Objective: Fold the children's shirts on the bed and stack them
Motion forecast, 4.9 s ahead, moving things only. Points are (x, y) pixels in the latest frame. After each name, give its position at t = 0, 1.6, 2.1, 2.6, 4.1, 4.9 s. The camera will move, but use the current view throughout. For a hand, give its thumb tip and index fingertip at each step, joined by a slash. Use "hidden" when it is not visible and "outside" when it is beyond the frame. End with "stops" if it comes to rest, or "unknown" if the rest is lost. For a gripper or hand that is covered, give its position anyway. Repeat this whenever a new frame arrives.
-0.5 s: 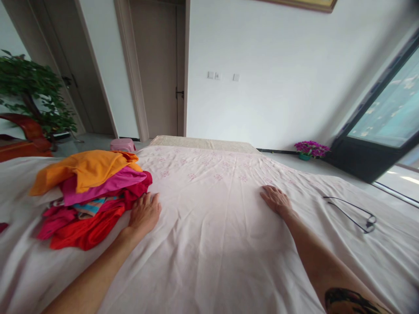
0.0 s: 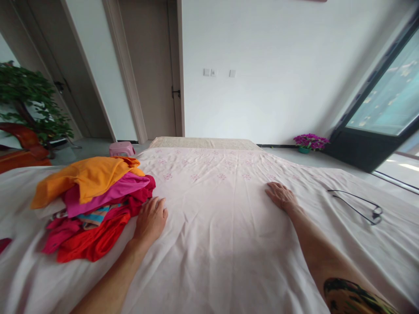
orange children's T-shirt: (90, 176) (93, 173) (217, 182) (215, 203) (210, 205) (207, 200)
left hand: (164, 208)/(167, 200) (103, 178)/(100, 176) (219, 169)/(215, 164) (192, 189)/(188, 184) unknown
right hand: (267, 190)/(269, 184) (270, 190)/(269, 185) (252, 185)/(245, 182) unknown

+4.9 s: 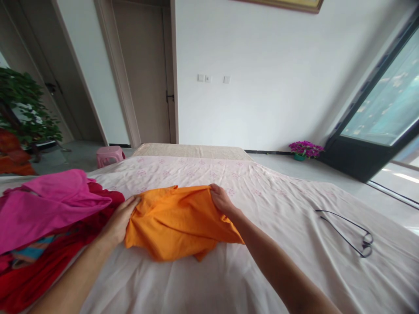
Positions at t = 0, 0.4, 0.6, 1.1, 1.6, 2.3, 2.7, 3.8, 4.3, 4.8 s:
orange children's T-shirt: (179, 222) (191, 216) (197, 214) (192, 159) (191, 194) (194, 213) stops
left hand: (142, 197)/(145, 197) (142, 217)/(150, 203) (139, 194)/(143, 182) (139, 118)/(133, 118) (138, 214)/(139, 211) (124, 235)/(130, 231) (154, 202)/(159, 199) (191, 208)/(187, 197) stops
right hand: (212, 193)/(205, 192) (242, 174)/(234, 170) (254, 208)/(245, 203) (254, 138)/(255, 140) (255, 203)/(245, 201) (277, 233)/(267, 236) unknown

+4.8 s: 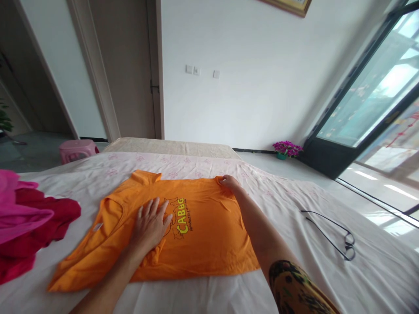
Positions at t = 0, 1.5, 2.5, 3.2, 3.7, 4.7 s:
left hand: (169, 216)/(167, 202) (168, 216)/(166, 202) (168, 216)/(163, 202) (167, 217)/(163, 203) (167, 219)/(164, 204) (136, 203)/(133, 190)
right hand: (221, 183)/(223, 182) (187, 194)/(192, 183) (218, 210)/(221, 198) (246, 240)/(249, 223) (217, 248)/(219, 224) (230, 195)/(234, 188)

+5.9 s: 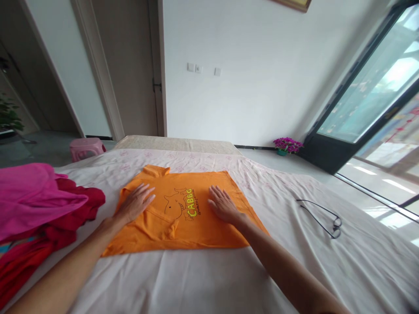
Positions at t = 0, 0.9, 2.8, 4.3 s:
left hand: (152, 198)/(153, 190) (129, 251)/(138, 226) (129, 189)/(127, 193) (162, 243)/(170, 220)
right hand: (212, 199)/(214, 188) (195, 256)/(185, 232) (134, 276)/(123, 267) (229, 219)/(230, 204)

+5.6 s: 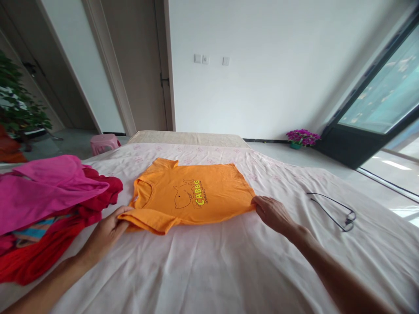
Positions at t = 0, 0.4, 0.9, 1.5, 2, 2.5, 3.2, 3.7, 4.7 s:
orange children's T-shirt: (191, 194) (191, 190) (191, 190) (191, 190) (191, 190) (191, 190) (198, 189) (192, 189) (192, 184)
left hand: (130, 218)/(134, 211) (143, 203)/(141, 196) (136, 206)/(137, 196) (147, 192)/(143, 194) (149, 187)/(151, 183) (138, 206)/(142, 203) (135, 207)/(136, 205) (130, 215)/(123, 220) (123, 222)/(123, 217)
right hand: (259, 206)/(253, 206) (248, 194)/(246, 189) (251, 191)/(249, 184) (228, 194)/(223, 192) (228, 195)/(224, 191) (207, 188)/(204, 186) (178, 186)/(178, 187) (160, 184)/(165, 183) (178, 201)/(175, 198)

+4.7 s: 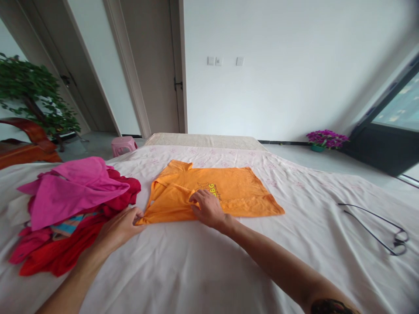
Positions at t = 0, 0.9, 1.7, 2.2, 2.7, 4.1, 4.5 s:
orange children's T-shirt: (208, 188) (206, 193) (207, 194) (207, 194) (207, 194) (204, 208) (203, 211)
left hand: (142, 223)/(141, 218) (170, 209)/(169, 210) (178, 215)/(178, 198) (173, 219)/(173, 200) (150, 219)/(161, 217) (175, 185)/(173, 177) (167, 177)/(162, 172)
right hand: (194, 205)/(190, 202) (204, 219)/(202, 218) (255, 211)/(252, 197) (265, 212)/(262, 198) (275, 213)/(265, 213) (236, 182)/(237, 175) (243, 178)/(241, 175)

